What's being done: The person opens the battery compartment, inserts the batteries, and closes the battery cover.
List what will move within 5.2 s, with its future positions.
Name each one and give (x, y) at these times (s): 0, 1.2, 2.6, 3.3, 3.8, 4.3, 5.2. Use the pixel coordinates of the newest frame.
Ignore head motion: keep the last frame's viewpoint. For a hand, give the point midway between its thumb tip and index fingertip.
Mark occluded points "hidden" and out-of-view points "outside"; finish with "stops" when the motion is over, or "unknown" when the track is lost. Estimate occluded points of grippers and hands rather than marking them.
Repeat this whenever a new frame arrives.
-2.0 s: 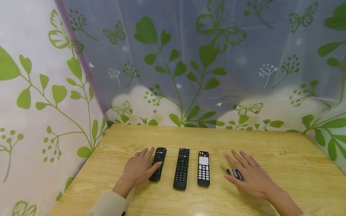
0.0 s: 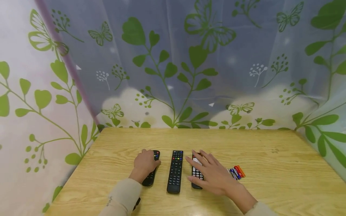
black rounded remote control: (152, 169) (152, 164) (172, 151) (171, 152) (171, 153) stops
left hand: (157, 157) (156, 151) (170, 135) (170, 135) stops

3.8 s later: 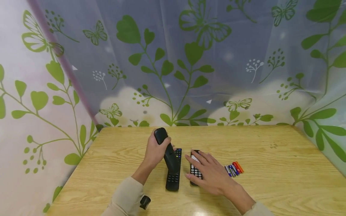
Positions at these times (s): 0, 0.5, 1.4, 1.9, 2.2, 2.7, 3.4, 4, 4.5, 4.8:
black rounded remote control: (168, 151) (168, 151) (169, 152) (170, 152) (172, 153) (174, 156) (175, 159) (173, 158) stops
left hand: (169, 133) (168, 133) (169, 134) (170, 135) (172, 136) (175, 138) (177, 140) (175, 139) (172, 139) (170, 139)

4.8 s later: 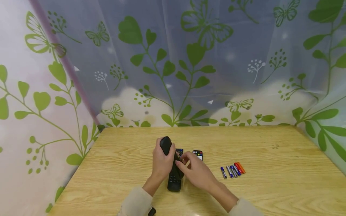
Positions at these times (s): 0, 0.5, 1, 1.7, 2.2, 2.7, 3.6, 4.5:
black battery cover: (178, 166) (178, 165) (179, 165) (179, 164) (180, 162) (194, 159) (246, 152) (264, 160)
left hand: (172, 140) (170, 140) (170, 140) (169, 140) (168, 141) stops
right hand: (178, 158) (175, 162) (177, 162) (177, 162) (179, 160) (190, 155) (238, 148) (256, 157)

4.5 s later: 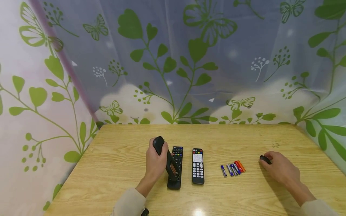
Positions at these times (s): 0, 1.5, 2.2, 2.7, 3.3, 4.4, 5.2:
red battery: (238, 166) (238, 166) (236, 164) (235, 164) (235, 162) (199, 161) (183, 169)
right hand: (256, 156) (238, 158) (233, 164) (232, 165) (231, 163) (196, 158) (182, 166)

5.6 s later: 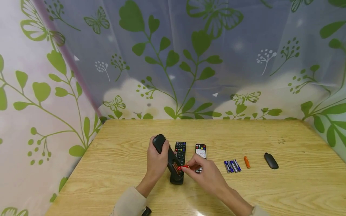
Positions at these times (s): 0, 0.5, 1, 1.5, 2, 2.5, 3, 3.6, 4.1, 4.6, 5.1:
red battery: (184, 167) (184, 166) (182, 169) (182, 170) (182, 167) (182, 168) (183, 170) (182, 168) (181, 167) (181, 169) (183, 176)
right hand: (184, 165) (183, 162) (180, 164) (179, 159) (181, 156) (178, 163) (180, 167) (179, 166) (179, 170) (181, 174) (180, 170)

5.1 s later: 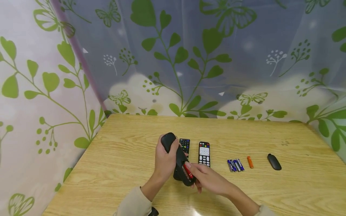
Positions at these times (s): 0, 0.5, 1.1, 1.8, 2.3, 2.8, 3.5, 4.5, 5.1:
black rounded remote control: (179, 158) (180, 159) (172, 154) stops
red battery: (188, 172) (189, 172) (181, 166) (180, 165) (180, 166) (180, 167) (179, 167) (181, 167) (182, 169)
orange battery: (250, 162) (250, 162) (250, 162) (250, 162) (250, 162) (249, 159) (249, 158) (212, 167) (193, 174)
left hand: (177, 137) (177, 138) (169, 135) (169, 134) (168, 135) (169, 136) stops
right hand: (185, 167) (186, 167) (223, 153) (247, 153) (245, 159) (246, 159) (245, 159) (209, 166) (190, 174)

